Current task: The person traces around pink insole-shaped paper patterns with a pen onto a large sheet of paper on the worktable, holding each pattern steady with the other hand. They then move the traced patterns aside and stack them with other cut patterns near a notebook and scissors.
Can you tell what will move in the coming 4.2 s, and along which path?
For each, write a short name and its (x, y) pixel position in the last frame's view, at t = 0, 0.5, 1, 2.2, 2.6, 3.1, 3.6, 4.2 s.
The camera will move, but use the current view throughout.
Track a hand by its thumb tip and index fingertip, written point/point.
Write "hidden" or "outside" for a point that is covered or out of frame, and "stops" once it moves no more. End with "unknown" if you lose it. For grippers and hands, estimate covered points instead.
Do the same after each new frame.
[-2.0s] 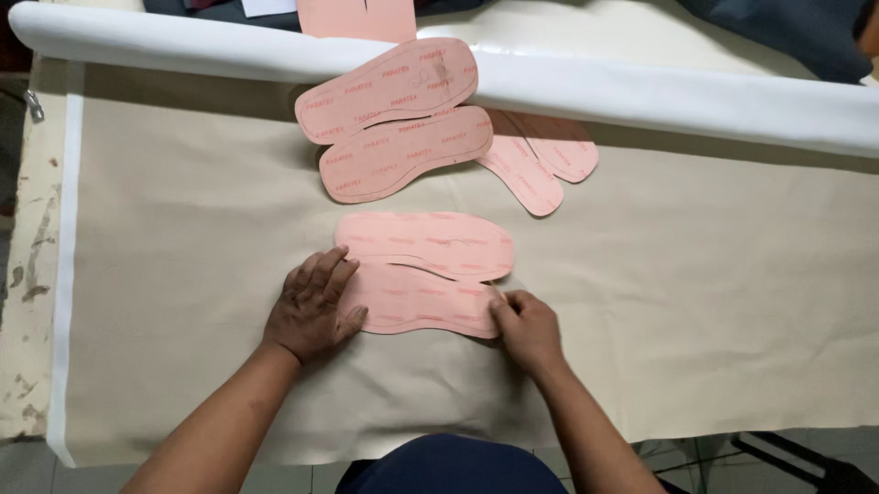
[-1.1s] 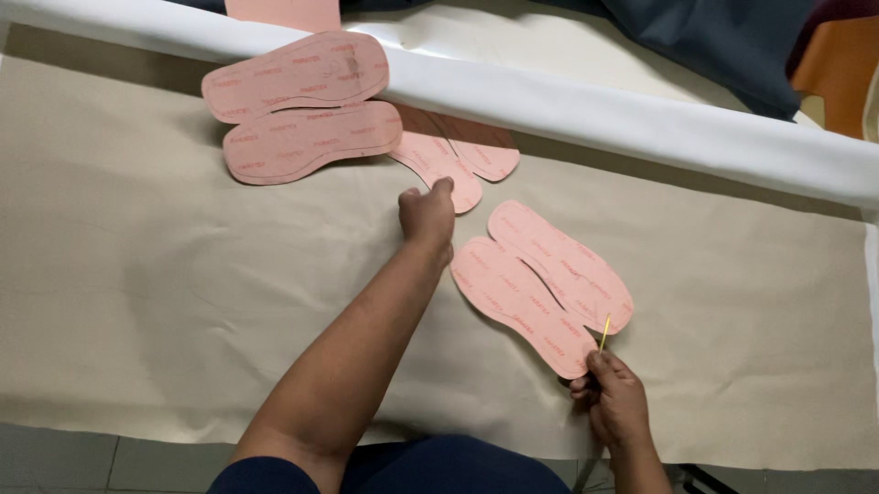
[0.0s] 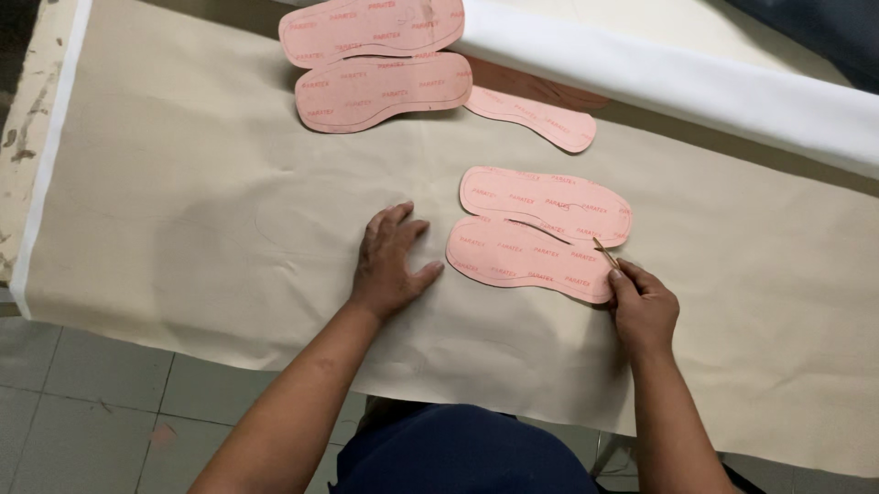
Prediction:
thin yellow pen: (606, 254) (609, 247) (623, 270) (595, 275) (595, 275) (597, 277) (597, 268) (626, 265)
left hand: (436, 266)/(422, 222) (442, 270)/(439, 230) (438, 278)/(434, 239) (438, 268)/(431, 244) (436, 266)/(415, 236) (437, 265)/(418, 236) (477, 282)/(492, 256) (515, 320)/(532, 276)
right hand: (616, 272)/(616, 263) (620, 266)/(620, 261) (607, 288)/(612, 280) (602, 287)/(614, 278) (602, 289)/(614, 279) (601, 288)/(613, 278) (599, 284)/(608, 277) (621, 287)/(614, 283)

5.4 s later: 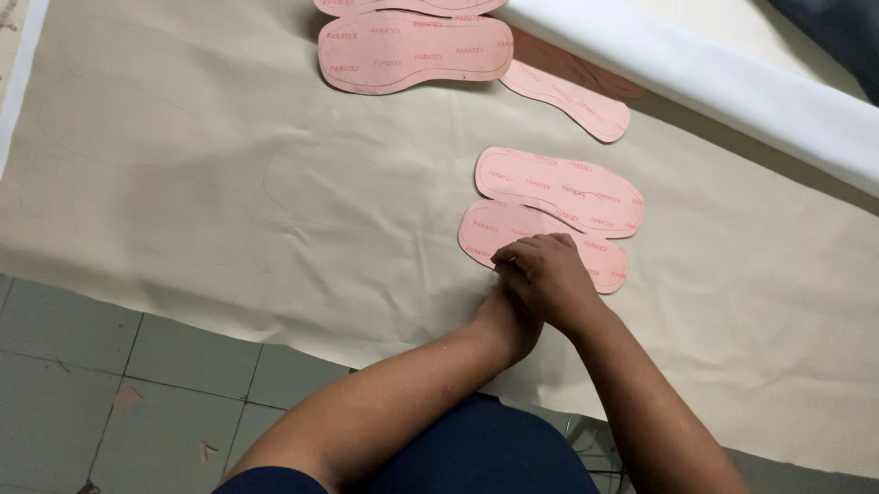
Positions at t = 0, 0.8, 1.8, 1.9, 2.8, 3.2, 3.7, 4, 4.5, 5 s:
pink double insole pattern: (552, 218) (555, 208) (540, 222) (538, 222) (542, 220) (546, 221) (546, 220) (546, 219) (545, 222) (533, 230)
thin yellow pen: (508, 261) (501, 189) (660, 231) (647, 242) (560, 285) (482, 272) (574, 235) (543, 216) (633, 267) hidden
left hand: (531, 314)/(532, 299) (535, 305)/(550, 285) (517, 305)/(544, 271) (516, 305)/(543, 273) (542, 253)/(536, 254) (541, 225)/(542, 239) (510, 276)/(532, 257) (516, 280)/(531, 261) (518, 281)/(534, 257) (495, 273)/(512, 222)
right hand: (500, 270)/(498, 265) (495, 195)/(492, 191) (647, 229)/(646, 226) (632, 239)/(632, 236) (550, 285)/(553, 278) (478, 270)/(471, 256) (573, 235)/(565, 228) (545, 216)/(538, 212) (619, 260)/(609, 256) (583, 292)/(582, 296)

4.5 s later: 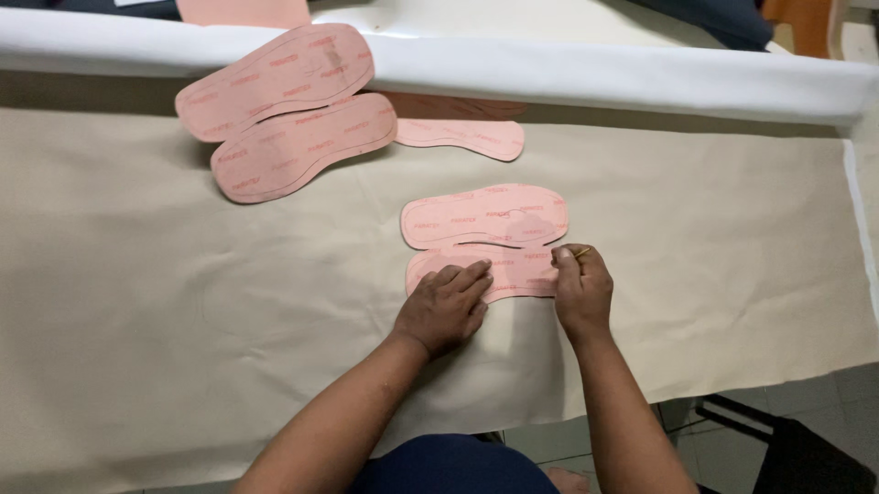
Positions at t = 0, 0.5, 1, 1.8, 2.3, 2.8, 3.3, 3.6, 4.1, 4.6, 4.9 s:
pink double insole pattern: (485, 243) (480, 252) (683, 263) (616, 234) (614, 235) (612, 235) (611, 235) (611, 234) (612, 236) (614, 235) (606, 235)
thin yellow pen: (578, 254) hidden hidden (719, 264) (705, 261) (707, 267) (705, 272) (705, 272) (705, 272) (704, 269) (697, 263)
left hand: (482, 306)/(488, 278) (459, 305)/(456, 253) (440, 297)/(431, 244) (502, 282)/(478, 251) (548, 294)/(535, 266) (545, 295)/(533, 267) (545, 296)/(534, 268) (544, 295)/(533, 269) (546, 294)/(535, 272) (549, 294)/(538, 274) (594, 303)/(594, 278)
right hand: (563, 253)/(555, 251) (547, 290)/(548, 294) (721, 320)/(721, 330) (695, 268)/(696, 261) (686, 265)/(684, 254) (686, 268)/(683, 253) stops

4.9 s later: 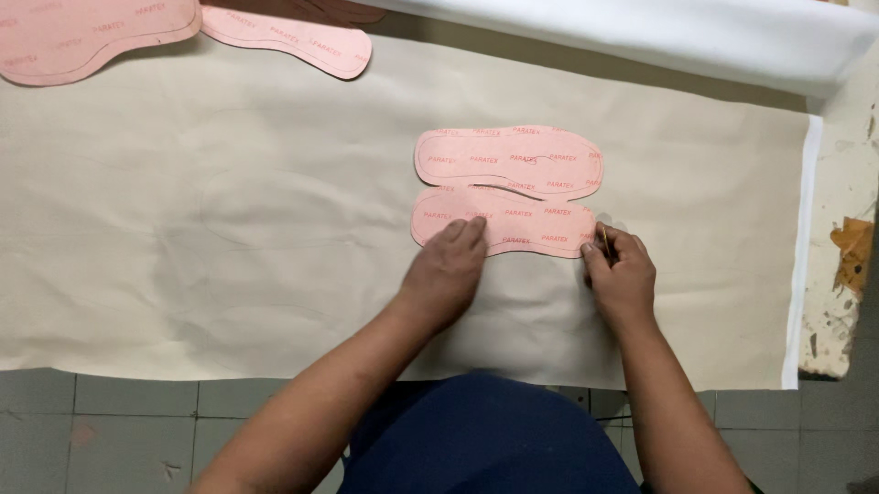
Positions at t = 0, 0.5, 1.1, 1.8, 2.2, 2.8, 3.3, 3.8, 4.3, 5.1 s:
pink double insole pattern: (507, 191) (514, 190) (527, 186) (519, 191) stops
thin yellow pen: (606, 239) (542, 218) (445, 187) (464, 108) (623, 128) (611, 202) (572, 262) (501, 263) (508, 185) (622, 226)
left hand: (475, 264)/(483, 238) (534, 302)/(536, 281) (537, 282)/(538, 266) (535, 293)/(535, 252) (533, 298)/(535, 249) (525, 300)/(527, 257) (535, 225)/(526, 239) (522, 210)/(530, 215) (503, 259)/(530, 229) (505, 256)/(528, 228)
right hand: (588, 247)/(597, 230) (476, 247)/(479, 246) (436, 194)/(436, 191) (451, 112)/(454, 112) (612, 126)/(611, 126) (606, 202)/(601, 198) (563, 262)/(563, 254) (504, 263)/(502, 257) (518, 185)/(511, 181) (616, 227)/(611, 222)

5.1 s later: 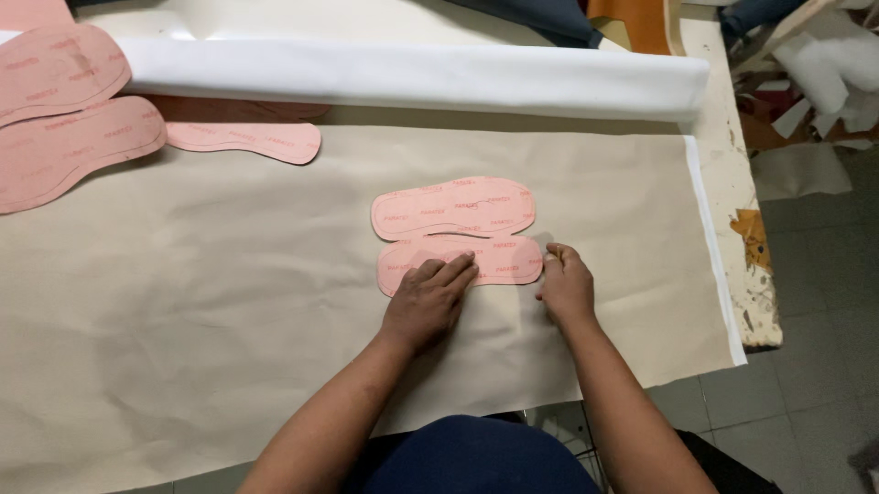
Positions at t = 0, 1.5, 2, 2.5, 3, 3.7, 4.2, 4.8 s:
pink double insole pattern: (457, 235) (597, 226) (588, 227) (594, 228) (593, 226) (594, 225) (591, 231) (588, 233)
thin yellow pen: (554, 252) (684, 257) (680, 259) (680, 258) (678, 261) (678, 261) (685, 268) (684, 274)
right hand: (548, 254)/(545, 251) (656, 263)/(669, 242) (651, 264)/(668, 247) (662, 260)/(662, 242) (661, 264)/(664, 239) (664, 263)/(661, 239) (668, 268)/(667, 241) (667, 271)/(666, 244)

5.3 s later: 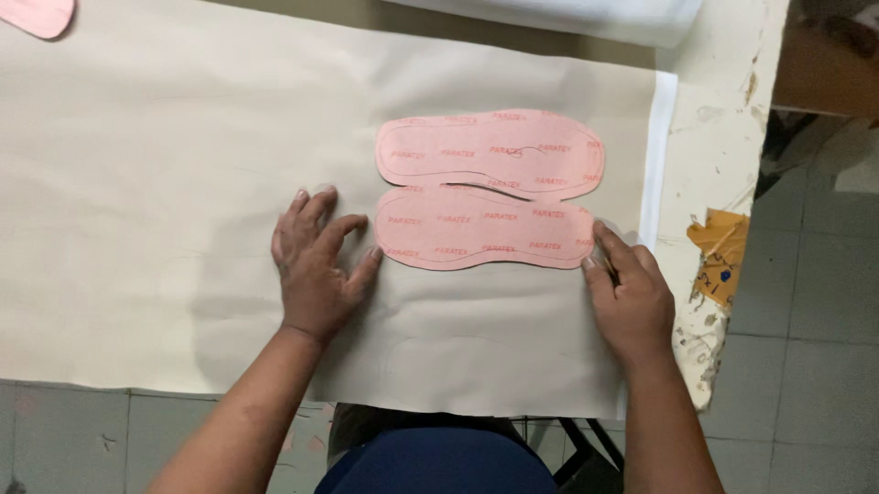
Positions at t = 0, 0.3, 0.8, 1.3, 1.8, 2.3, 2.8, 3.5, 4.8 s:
pink double insole pattern: (489, 189) (497, 188) (502, 187) (503, 186) (504, 184) (517, 181) (512, 181) (498, 186) (503, 187)
thin yellow pen: (610, 269) (621, 266) (626, 260) (624, 259) (571, 202) (503, 186) (443, 172) (502, 94) (548, 268)
left hand: (378, 251)/(361, 224) (383, 247)/(351, 219) (390, 247)/(387, 219) (393, 248)/(386, 221) (499, 284)/(497, 235) (517, 294)/(526, 270) (519, 270)/(518, 237) (503, 280)/(509, 244) (493, 224)/(501, 222)
right hand: (587, 264)/(599, 226) (594, 259)/(607, 222) (600, 256)/(615, 220) (600, 257)/(615, 223) (551, 225)/(544, 208) (429, 262)/(429, 259) (425, 173)/(432, 171) (492, 94)/(497, 90) (537, 268)/(540, 260)

